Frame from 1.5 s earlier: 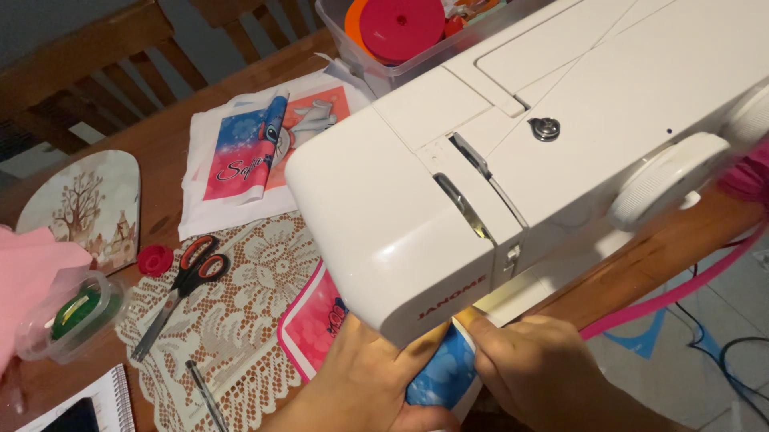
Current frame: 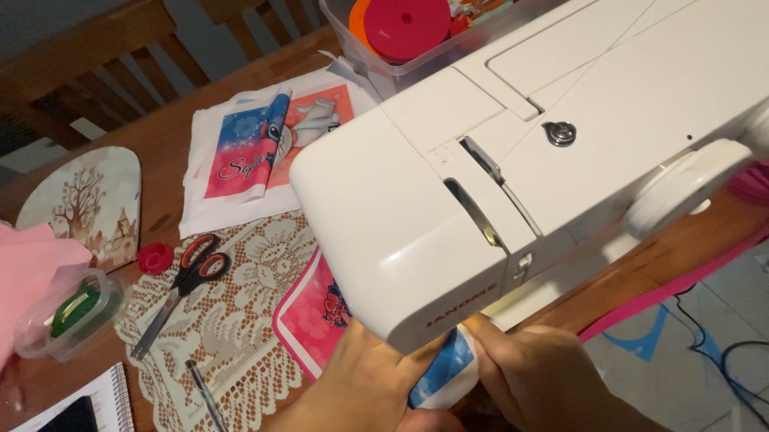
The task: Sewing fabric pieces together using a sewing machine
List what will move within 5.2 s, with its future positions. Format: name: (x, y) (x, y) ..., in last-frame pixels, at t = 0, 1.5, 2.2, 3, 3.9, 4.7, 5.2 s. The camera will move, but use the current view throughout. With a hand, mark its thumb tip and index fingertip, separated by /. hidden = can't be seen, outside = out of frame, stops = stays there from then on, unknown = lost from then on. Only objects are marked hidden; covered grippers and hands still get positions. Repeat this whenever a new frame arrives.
pink and blue cartoon-print fabric with pink trim: (336, 312) (331, 302) (331, 301) (330, 299) (330, 295) stops
long pink binding ribbon: (643, 302) (632, 296) (641, 302) (634, 297) (623, 290) (628, 295) (626, 287)
left hand: (457, 418)/(454, 322) (454, 425)/(447, 324) (463, 431)/(458, 328) (459, 425)/(453, 326) (457, 421)/(446, 328) (450, 416)/(449, 329) (449, 408)/(437, 329)
right hand: (481, 354)/(469, 317) (473, 331)/(489, 351) (491, 357)/(474, 317) (477, 341)/(488, 356) (485, 349)/(486, 343) (485, 358)/(471, 313) (477, 344)/(486, 351)

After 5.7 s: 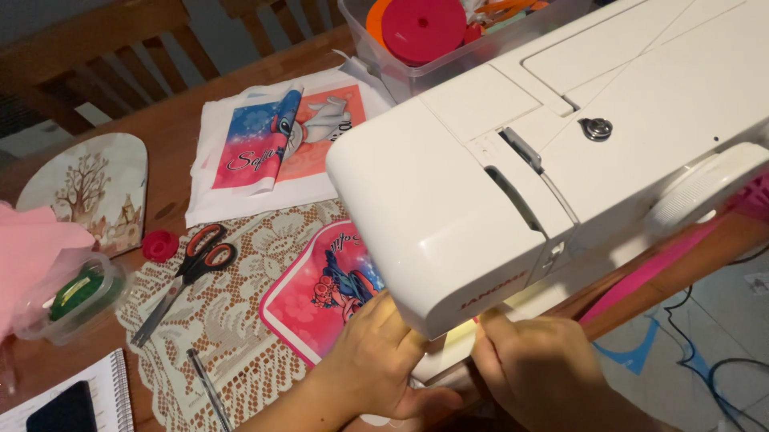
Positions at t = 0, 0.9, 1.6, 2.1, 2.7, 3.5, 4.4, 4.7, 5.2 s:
pink and blue cartoon-print fabric with pink trim: (339, 288) (340, 288) (341, 307) (343, 312) (331, 314) (325, 311) (323, 320) (331, 315) (335, 315)
long pink binding ribbon: (628, 286) (597, 301) (645, 306) (627, 297) (720, 324) (748, 318) (648, 337) (538, 369) (663, 303)
left hand: (459, 400)/(430, 336) (452, 384)/(433, 340) (482, 401)/(458, 312) (478, 409)/(458, 304) (457, 401)/(444, 310) (450, 389)/(429, 296) (436, 407)/(412, 335) (440, 409)/(416, 340) (455, 423)/(420, 346)
right hand: (487, 343)/(498, 352) (472, 356)/(476, 344) (476, 332)/(490, 348) (481, 344)/(490, 349) (603, 302)/(591, 277) outside (479, 322)/(498, 332) (459, 345)/(472, 353) (457, 347)/(470, 352)

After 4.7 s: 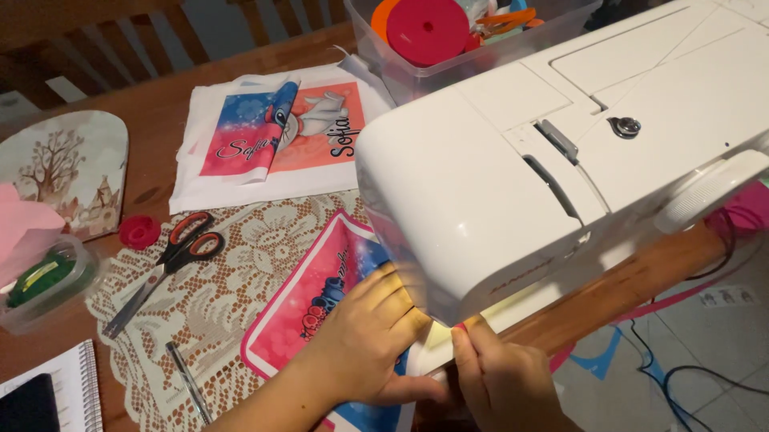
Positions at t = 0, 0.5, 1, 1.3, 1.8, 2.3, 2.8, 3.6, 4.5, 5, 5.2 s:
pink and blue cartoon-print fabric with pink trim: (332, 305) (336, 305) (345, 322) (341, 321) (340, 319) (345, 319) (372, 359) (383, 364) (407, 357) (399, 363) (397, 359)
long pink binding ribbon: (577, 344) (702, 280) (714, 291) (599, 347) (552, 386) (552, 386) (552, 386) (552, 386) (614, 356) (615, 353) (657, 347)
left hand: (450, 396)/(422, 330) (463, 411)/(425, 336) (483, 420)/(457, 309) (479, 417)/(453, 312) (468, 415)/(445, 333) (464, 415)/(449, 324) (379, 257)/(381, 241) (381, 281)/(380, 266) (460, 385)/(433, 317) (477, 424)/(465, 318) (473, 409)/(465, 325)
right hand: (456, 339)/(468, 348) (454, 342)/(466, 347) (462, 334)/(477, 341) (460, 334)/(473, 342) (601, 352)/(568, 331) unknown

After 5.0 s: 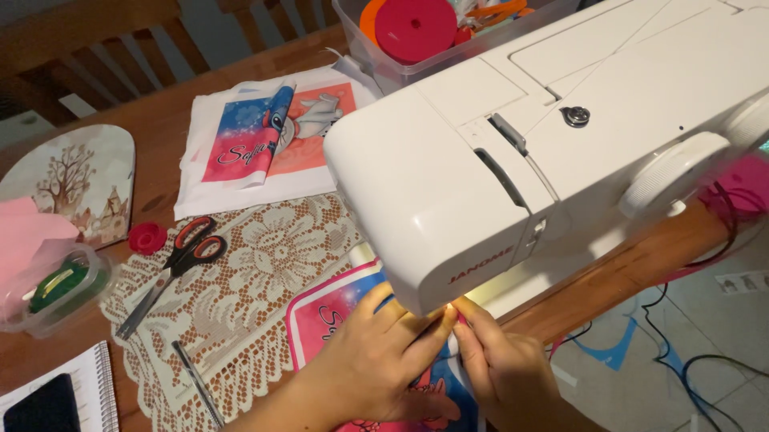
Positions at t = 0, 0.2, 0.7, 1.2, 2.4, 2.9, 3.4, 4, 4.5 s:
pink and blue cartoon-print fabric with pink trim: (390, 360) (387, 357) (380, 358) (383, 357) (394, 343) (387, 347) (392, 349) (394, 347) (388, 343)
long pink binding ribbon: (555, 346) (589, 339) (616, 362) (642, 366) (671, 260) (572, 317) (587, 317) (604, 307) (608, 304)
left hand: (464, 419)/(451, 315) (459, 404)/(450, 321) (324, 184)/(361, 174) (352, 216)/(361, 219) (449, 361)/(423, 310) (451, 378)/(447, 313) (455, 394)/(448, 315) (452, 394)/(447, 307) (451, 385)/(425, 318)
right hand: (463, 333)/(457, 299) (463, 328)/(457, 302) (460, 343)/(449, 298) (459, 343)/(447, 295) (466, 325)/(476, 337) (470, 333)/(470, 303) (476, 360)/(470, 301) (476, 328)/(475, 326) (470, 319)/(478, 339)

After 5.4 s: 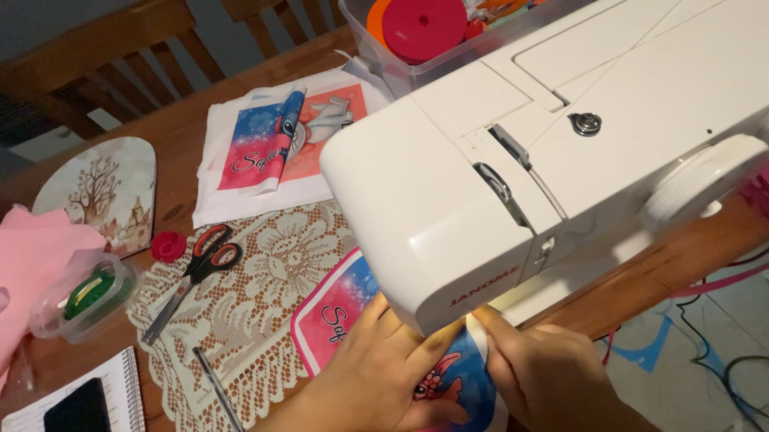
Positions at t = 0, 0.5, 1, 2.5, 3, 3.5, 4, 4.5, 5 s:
pink and blue cartoon-print fabric with pink trim: (390, 348) (390, 347) (387, 341) (367, 318) (366, 316) (362, 311) (358, 304) stops
long pink binding ribbon: (609, 344) (620, 343) (614, 344) (608, 346) (614, 351) (607, 346) (608, 346) (611, 343) (627, 342)
left hand: (468, 415)/(459, 321) (463, 422)/(463, 319) (465, 418)/(460, 317) (464, 429)/(464, 319) outside/(462, 319) (469, 424)/(461, 314) (467, 430)/(461, 318) (463, 423)/(456, 326) (461, 415)/(463, 314)
right hand: (492, 354)/(484, 308) (493, 353)/(481, 309) (491, 343)/(477, 310) (492, 357)/(483, 316) (496, 358)/(481, 308) (490, 342)/(487, 334) (484, 334)/(496, 353) (497, 342)/(490, 328) (492, 368)/(483, 310)

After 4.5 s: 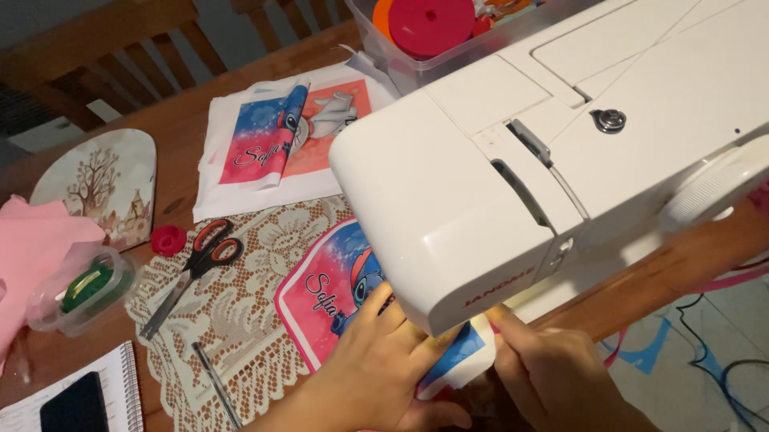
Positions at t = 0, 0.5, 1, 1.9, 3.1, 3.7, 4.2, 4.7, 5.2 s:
pink and blue cartoon-print fabric with pink trim: (358, 298) (359, 298) (352, 297) (348, 288) (351, 289) (349, 286) stops
long pink binding ribbon: (616, 347) (632, 345) (639, 338) (639, 331) (658, 328) (657, 327) (653, 326) (662, 331) (657, 331)
left hand: (466, 426)/(461, 327) (463, 417)/(467, 315) (447, 355)/(470, 311) (453, 400)/(454, 321) (466, 422)/(471, 318) (458, 403)/(457, 323) (459, 392)/(446, 312) (459, 404)/(433, 341) (457, 401)/(436, 342)
right hand: (500, 343)/(493, 329) (494, 370)/(486, 311) (508, 354)/(485, 307) (487, 327)/(502, 337) (498, 368)/(490, 310) (501, 358)/(484, 300) (487, 334)/(493, 339) (496, 342)/(495, 333) (481, 352)/(481, 328)

